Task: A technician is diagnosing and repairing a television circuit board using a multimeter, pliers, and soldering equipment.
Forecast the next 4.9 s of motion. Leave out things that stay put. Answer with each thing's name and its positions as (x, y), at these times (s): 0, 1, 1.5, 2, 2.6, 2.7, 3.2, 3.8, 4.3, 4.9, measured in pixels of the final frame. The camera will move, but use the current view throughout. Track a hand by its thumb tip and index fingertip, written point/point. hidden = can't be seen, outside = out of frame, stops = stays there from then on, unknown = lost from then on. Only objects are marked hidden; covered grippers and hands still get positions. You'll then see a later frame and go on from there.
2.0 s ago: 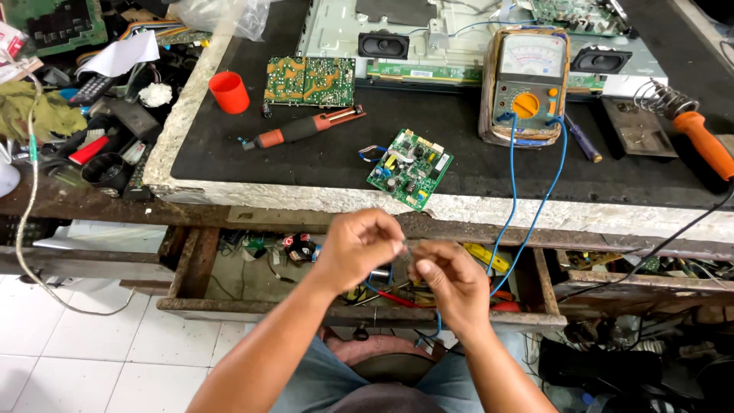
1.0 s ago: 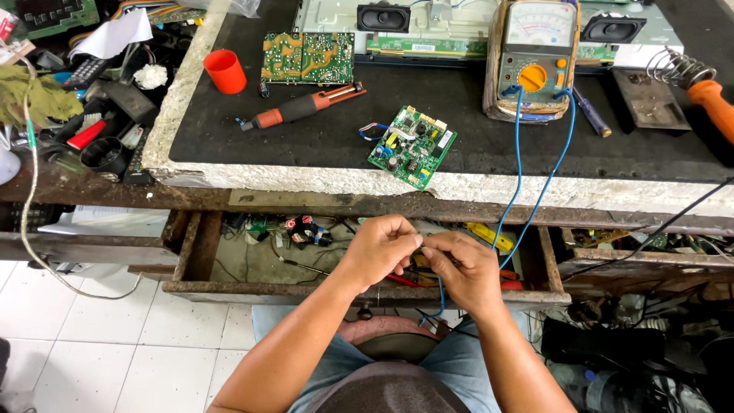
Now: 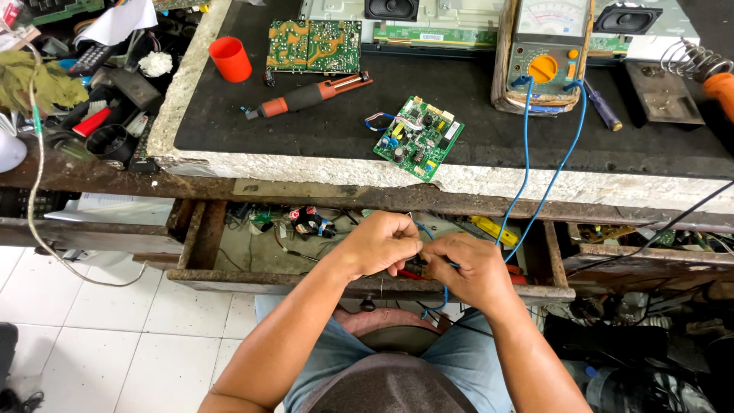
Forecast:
red and black desoldering pump: (307, 96) (307, 96) (299, 97) (399, 186) (377, 124) (356, 106) (341, 90) (359, 90) (373, 89) (358, 116)
orange-handled soldering iron: (720, 88) (720, 88) outside (646, 157) (513, 221) (498, 214) (477, 202) (474, 185) stops
left hand: (419, 248)/(416, 252) (334, 112)/(333, 117) (318, 103)/(303, 86) (426, 195)/(394, 148) (396, 143)/(384, 131) (388, 129)/(376, 113) (373, 88)/(381, 75) (389, 92)/(390, 74) (406, 97)/(398, 71) (357, 73)/(401, 115)
right hand: (423, 256)/(423, 251) outside/(718, 153) outside outside (518, 226)/(537, 212) (502, 219)/(519, 205) (482, 206)/(494, 191) (483, 191)/(492, 173) stops

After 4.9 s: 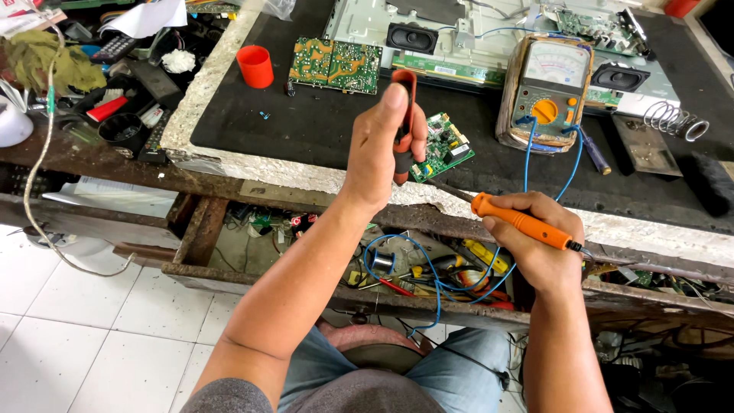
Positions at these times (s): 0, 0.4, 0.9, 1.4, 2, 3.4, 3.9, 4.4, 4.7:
red and black desoldering pump: (403, 132) (418, 118) (434, 115) (438, 119) (444, 128) (378, 266) stops
orange-handled soldering iron: (490, 208) (488, 209) (486, 216) (485, 216) (630, 278) (530, 260) (484, 245) (477, 238) (477, 237)
left hand: (399, 95)/(429, 137) (423, 108)/(440, 97) (453, 119)/(451, 94) (454, 126)/(455, 103) (458, 146)/(460, 135) (421, 186)/(411, 130) stops
right hand: (491, 219)/(498, 202) (488, 223)/(498, 204) (482, 227)/(491, 209) (481, 227)/(492, 210) (623, 293)/(653, 282) (531, 274)/(543, 262) (477, 255)/(494, 239) (470, 248)/(485, 235) (471, 249)/(486, 235)

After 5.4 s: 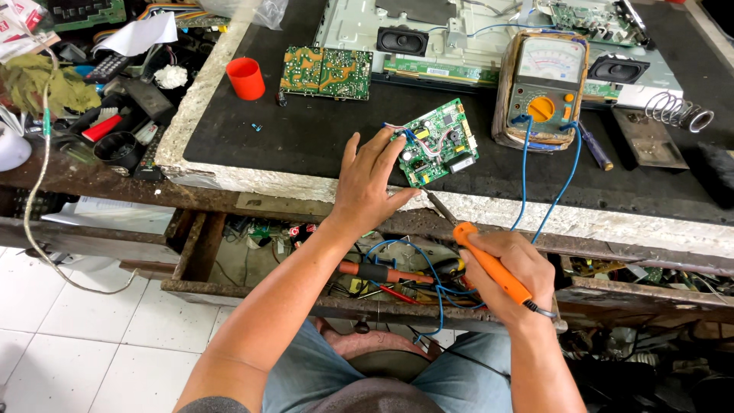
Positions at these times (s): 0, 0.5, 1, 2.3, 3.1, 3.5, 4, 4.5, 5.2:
orange-handled soldering iron: (470, 239) (491, 255) (558, 216) (582, 264) (566, 267) (476, 277) (457, 270) (493, 212) (517, 150)
small green circuit board: (438, 143) (438, 144) (417, 134) (432, 142) (426, 140) stops
thin solder wire: hidden hidden hidden hidden hidden (405, 295) (411, 269) (465, 230) (438, 179)
left hand: (422, 189)/(405, 139) (419, 190)/(405, 143) (433, 168)/(412, 109) (441, 195)/(481, 138) (395, 314)/(391, 310) (370, 321)/(391, 307) (390, 255)/(372, 274) (462, 245)/(462, 219) (431, 180)/(425, 180)
right hand: (460, 250)/(470, 238) (481, 273)/(499, 260) (537, 247)/(558, 223) (589, 300)/(602, 262) (556, 308)/(574, 274) (436, 308)/(455, 285) (435, 290)/(438, 284) (468, 233)/(475, 220) (483, 177)/(501, 159)

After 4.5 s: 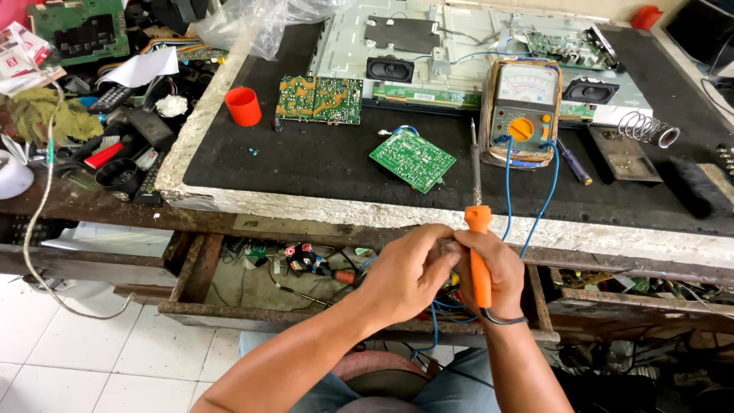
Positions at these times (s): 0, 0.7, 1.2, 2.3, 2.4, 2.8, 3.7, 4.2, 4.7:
orange-handled soldering iron: (478, 225) (497, 167) (513, 240) (486, 240) (486, 240) (486, 241) (487, 242) (484, 238) (489, 233)
thin solder wire: (452, 243) (425, 195) (422, 201) stops
left hand: (450, 257)/(449, 232) (418, 196)/(413, 197) (416, 193)/(406, 200) (415, 199)/(407, 208) stops
right hand: (456, 246)/(462, 233) (467, 193)/(482, 175) (514, 248)/(524, 231) (485, 249)/(496, 235) (485, 250)/(496, 235) (487, 251)/(496, 237) (489, 251)/(499, 237) (481, 247)/(491, 230) (489, 241)/(498, 222)

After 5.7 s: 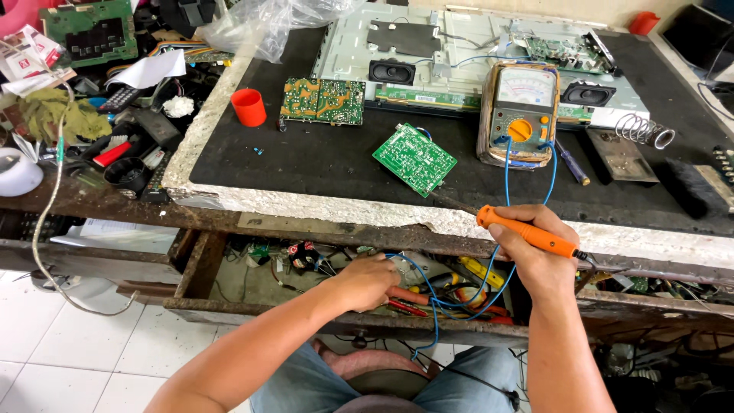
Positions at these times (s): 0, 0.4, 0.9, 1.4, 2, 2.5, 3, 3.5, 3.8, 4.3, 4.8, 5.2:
red and black desoldering pump: (381, 288) (382, 248) (381, 195) (384, 177) (379, 135) (376, 127) (378, 136) (385, 139) (398, 145) (406, 197) (374, 192) (373, 130)
orange-handled soldering iron: (493, 219) (494, 219) (495, 219) (487, 213) (482, 211) (476, 213) (477, 214) (477, 214) (477, 215) (578, 250) (532, 236) (506, 231)
left hand: (385, 302)/(389, 288) (405, 265)/(388, 246) (394, 190)/(393, 179) (401, 161)/(393, 164) (396, 132)/(387, 120) (393, 129)/(390, 114) (390, 138)/(392, 122) (400, 141)/(401, 129) (414, 148)/(415, 139) (408, 219)/(417, 218) (395, 197)/(395, 191) (384, 130)/(386, 119)
right hand: (497, 227)/(502, 208) (497, 227)/(503, 209) (496, 227)/(502, 209) (488, 221)/(492, 204) (482, 219)/(487, 199) (476, 221)/(482, 202) (476, 221)/(481, 202) (477, 222)/(481, 203) (477, 223)/(482, 205) (581, 263)/(597, 246) (533, 245)/(544, 232) (508, 241)/(519, 226)

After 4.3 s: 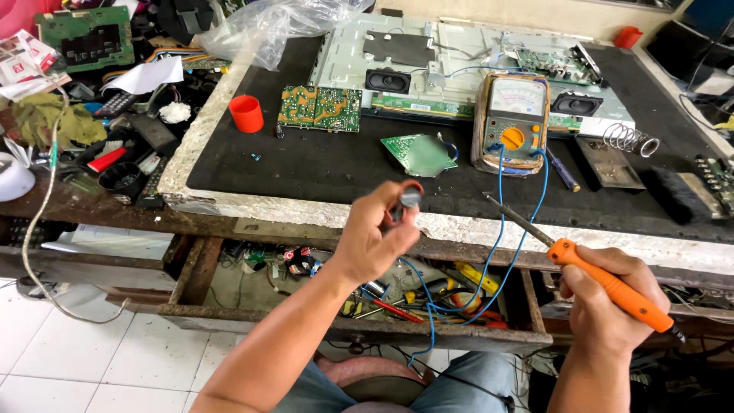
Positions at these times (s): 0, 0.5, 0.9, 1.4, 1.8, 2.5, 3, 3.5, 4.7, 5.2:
red and black desoldering pump: (404, 204) (371, 199) (371, 139) (375, 148) (376, 148) (380, 147) (392, 150) (399, 220) (383, 171) (376, 182)
orange-handled soldering iron: (569, 256) (524, 242) (500, 237) (467, 227) (466, 226) (468, 227) (468, 227) (479, 228) (457, 196) (442, 205)
left hand: (405, 226)/(414, 225) (392, 204)/(392, 198) (381, 139)/(383, 128) (390, 149)/(389, 140) (393, 149)/(391, 138) (398, 147)/(396, 137) (411, 155)/(410, 148) (408, 216)/(401, 240) (369, 137)/(379, 141) (363, 146)/(371, 153)
right hand: (572, 268)/(587, 252) (526, 251)/(536, 238) (502, 247)/(512, 232) (463, 235)/(474, 221) (465, 236)/(474, 222) (466, 236)/(475, 221) (464, 237)/(473, 220) (477, 237)/(488, 220) (426, 227)/(452, 206) (414, 236)/(439, 213)

